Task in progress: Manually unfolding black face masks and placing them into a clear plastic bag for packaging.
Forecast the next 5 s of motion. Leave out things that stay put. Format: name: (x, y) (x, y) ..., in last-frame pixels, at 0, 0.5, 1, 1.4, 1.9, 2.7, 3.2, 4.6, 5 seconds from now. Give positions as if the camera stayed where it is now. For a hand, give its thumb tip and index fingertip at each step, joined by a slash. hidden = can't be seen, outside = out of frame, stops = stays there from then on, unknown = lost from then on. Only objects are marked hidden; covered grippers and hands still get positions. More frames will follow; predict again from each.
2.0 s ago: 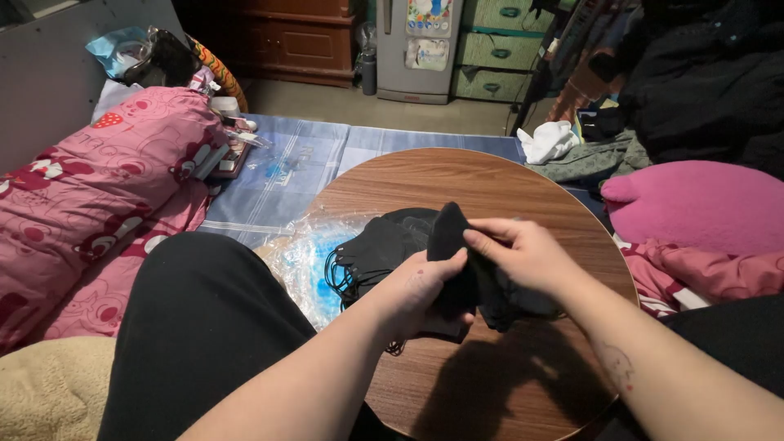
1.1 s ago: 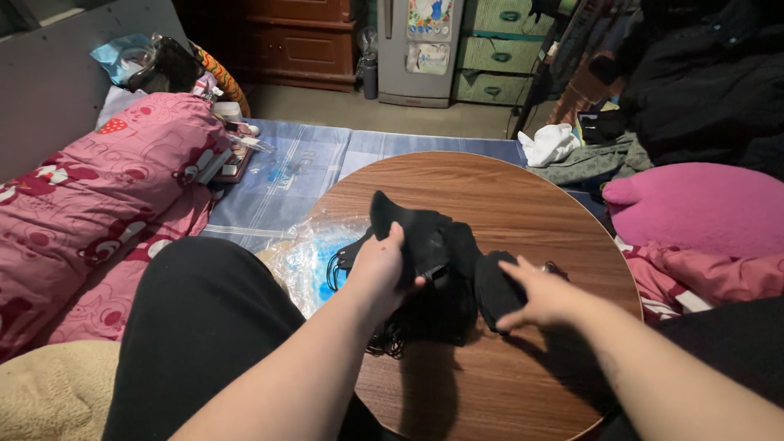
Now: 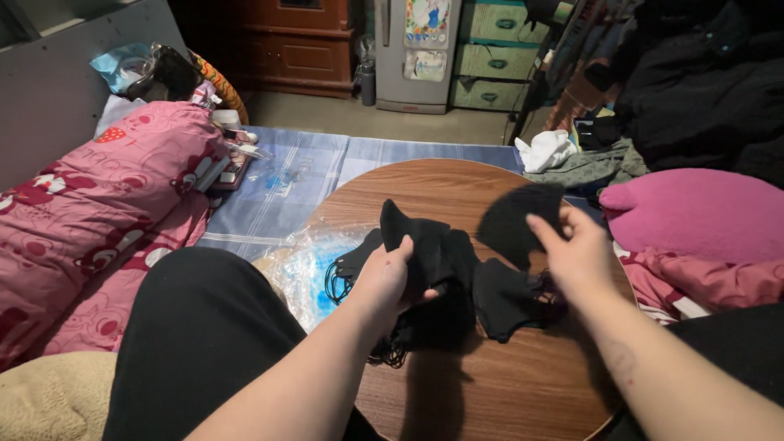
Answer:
stack of black face masks: (418, 249) (434, 252) (455, 269) (452, 268) (439, 248) (404, 245) (406, 244) (436, 262) (438, 267)
black face mask: (517, 222) (467, 263) (462, 272) hidden hidden hidden hidden hidden hidden
black face mask: (507, 298) (507, 298) (507, 298) (507, 298) (507, 298) (507, 298) (498, 298) (463, 265) (462, 272)
left hand: (408, 229)/(408, 241) (434, 224)/(444, 247) (460, 243)/(471, 258) (456, 247)/(464, 264) (420, 233)/(427, 248) (386, 226)/(393, 240) (389, 227)/(396, 240) (428, 221)/(471, 250) (414, 213)/(467, 245)
right hand: (529, 220)/(538, 222) (470, 246)/(476, 225) (467, 253)/(475, 233) (465, 251)/(460, 239) (495, 241)/(500, 239) (492, 344)/(496, 280) (507, 328)/(500, 287) (467, 243)/(472, 223) (469, 247)/(474, 227)

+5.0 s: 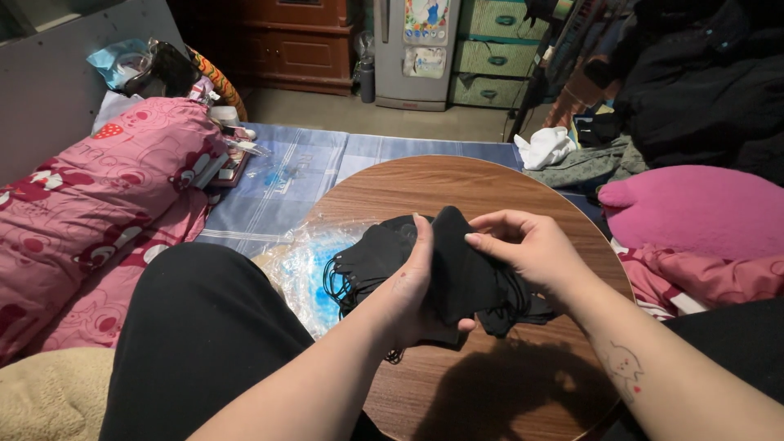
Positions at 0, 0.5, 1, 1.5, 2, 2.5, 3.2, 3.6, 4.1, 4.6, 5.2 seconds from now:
stack of black face masks: (439, 263) (454, 266) (427, 245) (413, 242) (413, 244) (416, 243) (419, 243) (438, 253) (440, 264) (454, 266) (457, 258)
black face mask: (511, 311) (511, 311) (511, 311) (511, 311) (511, 311) (502, 290) (522, 262) (519, 217) (475, 270) (467, 276) hidden
left hand: (415, 208)/(468, 241) (456, 240)/(461, 262) (412, 220)/(413, 243) (400, 215)/(404, 235) (401, 220)/(402, 239) (401, 220)/(403, 239) (406, 221)/(406, 239) (446, 231)/(442, 249) (429, 218)/(459, 247) (465, 239)/(468, 253) (460, 239)/(457, 260)
right hand: (470, 243)/(475, 222) (468, 244)/(463, 228) (497, 285)/(495, 257) (491, 344)/(498, 279) (493, 337)/(505, 277) (497, 321)/(507, 279) (533, 269)/(535, 254) (524, 202)/(534, 188) (477, 240)/(485, 219) (465, 245)/(470, 224) (478, 261)/(483, 254)

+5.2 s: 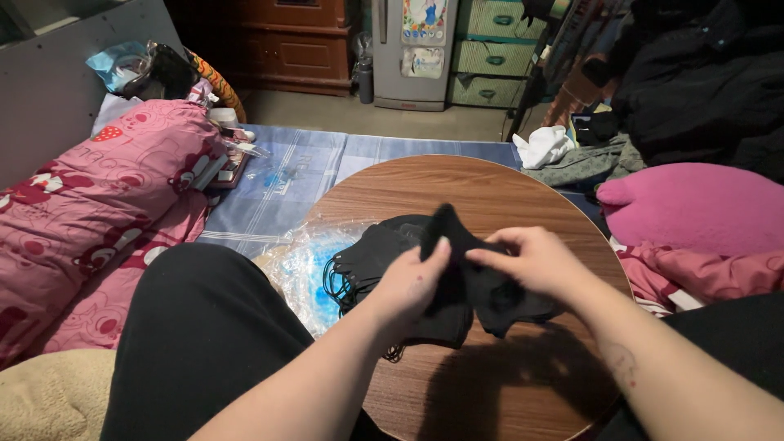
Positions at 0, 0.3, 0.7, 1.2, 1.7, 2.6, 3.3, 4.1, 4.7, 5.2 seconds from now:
stack of black face masks: (454, 257) (439, 238) (415, 230) (411, 234) (413, 235) (441, 249) (460, 264) (457, 266) (408, 238) (407, 239)
black face mask: (511, 305) (511, 305) (511, 305) (499, 289) (503, 289) (472, 261) (478, 270) hidden hidden hidden
left hand: (457, 238)/(455, 259) (417, 218)/(419, 238) (395, 212)/(411, 236) (395, 212)/(410, 235) (395, 216)/(406, 235) (431, 207)/(468, 249) (467, 248)/(474, 261) (474, 265)/(472, 279) (392, 208)/(399, 229) (392, 212)/(397, 234)
right hand: (475, 260)/(481, 253) (494, 239)/(501, 235) (490, 343)/(503, 277) (499, 331)/(498, 281) (537, 295)/(508, 279) (472, 244)/(475, 229) (471, 246)/(483, 220) (459, 241)/(446, 213) (494, 312)/(507, 270) (483, 324)/(500, 277)

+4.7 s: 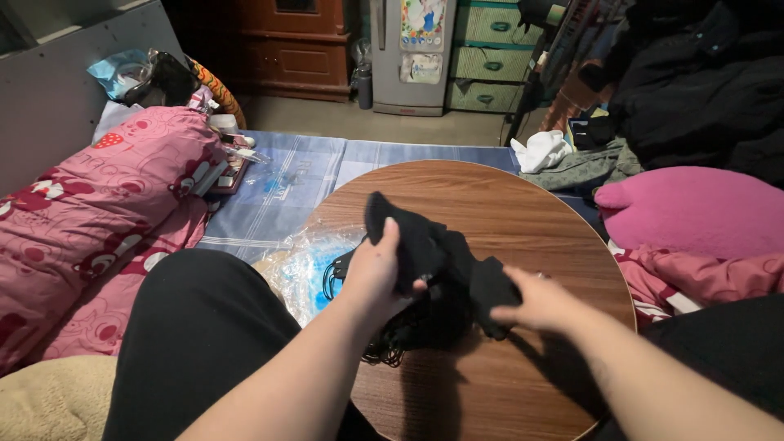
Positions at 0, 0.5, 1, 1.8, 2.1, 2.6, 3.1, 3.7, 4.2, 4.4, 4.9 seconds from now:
stack of black face masks: (407, 241) (406, 243) (407, 244) (415, 248) (428, 252) (440, 263) (458, 272) (456, 271) (404, 244) (412, 246) (416, 248)
black face mask: (494, 292) (494, 292) (498, 286) (507, 222) (484, 230) (470, 266) (475, 271) hidden hidden hidden hidden
black face mask: hidden hidden hidden (508, 305) (508, 305) (508, 305) (508, 305) (508, 305) (508, 305) (508, 305) (491, 287)
left hand: (391, 213)/(398, 233) (390, 216)/(396, 238) (391, 213)/(396, 237) (407, 222)/(406, 238) (436, 231)/(438, 246) (422, 215)/(463, 250) (464, 252)/(465, 263) (470, 253)/(467, 272) (392, 222)/(399, 236) (400, 226)/(400, 240) (404, 228)/(402, 243)
right hand: (493, 316)/(507, 273) (483, 328)/(500, 281) (497, 315)/(486, 290) (522, 220)/(529, 216) (502, 210)/(502, 202) (468, 248)/(475, 232) (469, 251)/(475, 230) (465, 248)/(458, 234) (479, 284)/(494, 264) (482, 346)/(499, 276) (487, 322)/(497, 282)

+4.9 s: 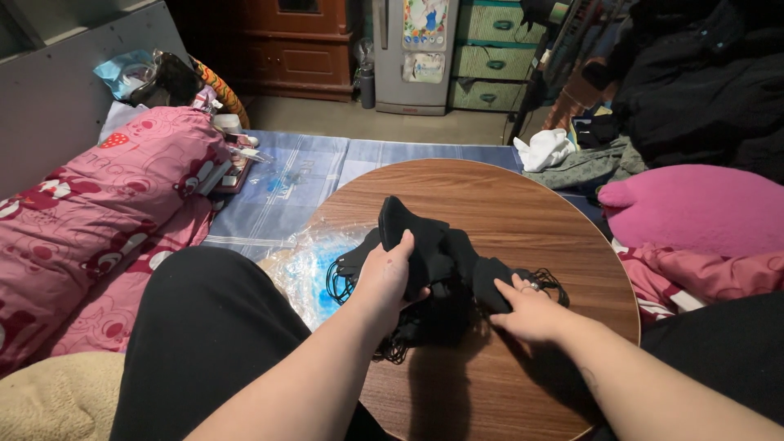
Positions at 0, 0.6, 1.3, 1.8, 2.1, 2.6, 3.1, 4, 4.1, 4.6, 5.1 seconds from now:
stack of black face masks: (418, 247) (420, 248) (441, 264) (461, 269) (461, 271) (462, 267) (418, 233) (423, 241) stops
black face mask: (494, 284) (514, 238) (467, 263) (471, 267) hidden hidden hidden hidden hidden hidden hidden
black face mask: hidden (510, 303) (510, 303) (510, 303) (510, 303) (510, 303) (510, 303) (500, 281) (500, 281) (501, 283) (528, 218)
left hand: (406, 227)/(404, 242) (414, 228)/(412, 242) (440, 215)/(472, 248) (464, 240)/(464, 251) (466, 245)/(470, 255) (470, 244)/(470, 267) (405, 211)/(413, 230) (407, 213)/(411, 234) (407, 213)/(409, 234) (407, 213)/(409, 233) (405, 215)/(402, 238)
right hand: (490, 321)/(500, 281) (521, 239)/(527, 244) (471, 238)/(476, 219) (469, 244)/(474, 219) (469, 251)/(474, 227) (464, 259)/(471, 256) (485, 281)/(504, 265) (500, 315)/(498, 299) (501, 315)/(497, 300) (521, 308)/(503, 288) (548, 221)/(550, 209)

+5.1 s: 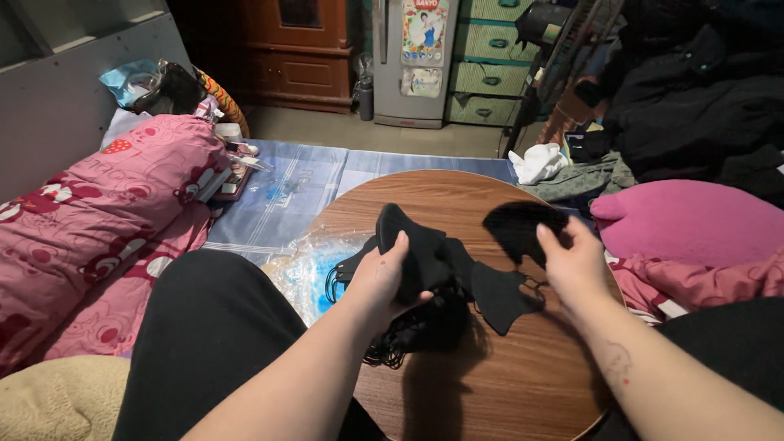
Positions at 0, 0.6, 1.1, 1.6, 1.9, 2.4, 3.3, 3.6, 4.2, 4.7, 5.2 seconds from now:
stack of black face masks: (416, 252) (437, 269) (461, 277) (465, 281) (467, 276) (466, 279) (468, 285) stops
black face mask: (523, 229) (464, 270) (471, 276) hidden hidden hidden hidden hidden hidden hidden hidden
clear plastic bag with blue print: hidden hidden hidden hidden (320, 257) (320, 257) (323, 259) (322, 260) (320, 212) (341, 225) (338, 259)
left hand: (404, 224)/(401, 246) (423, 215)/(449, 253) (457, 257)/(471, 274) (450, 264)/(450, 294) (342, 261)/(343, 275) (326, 278)/(324, 291) (344, 282)/(320, 279) (340, 296)/(322, 291) (312, 229)/(316, 250) (298, 213)/(320, 226) (298, 258)/(297, 269)
right hand: (544, 231)/(545, 220) (464, 251)/(466, 221) (469, 256)/(467, 242) (465, 270)/(464, 255) (482, 256)/(483, 249) (480, 261)/(481, 253) (480, 267)/(482, 259) stops

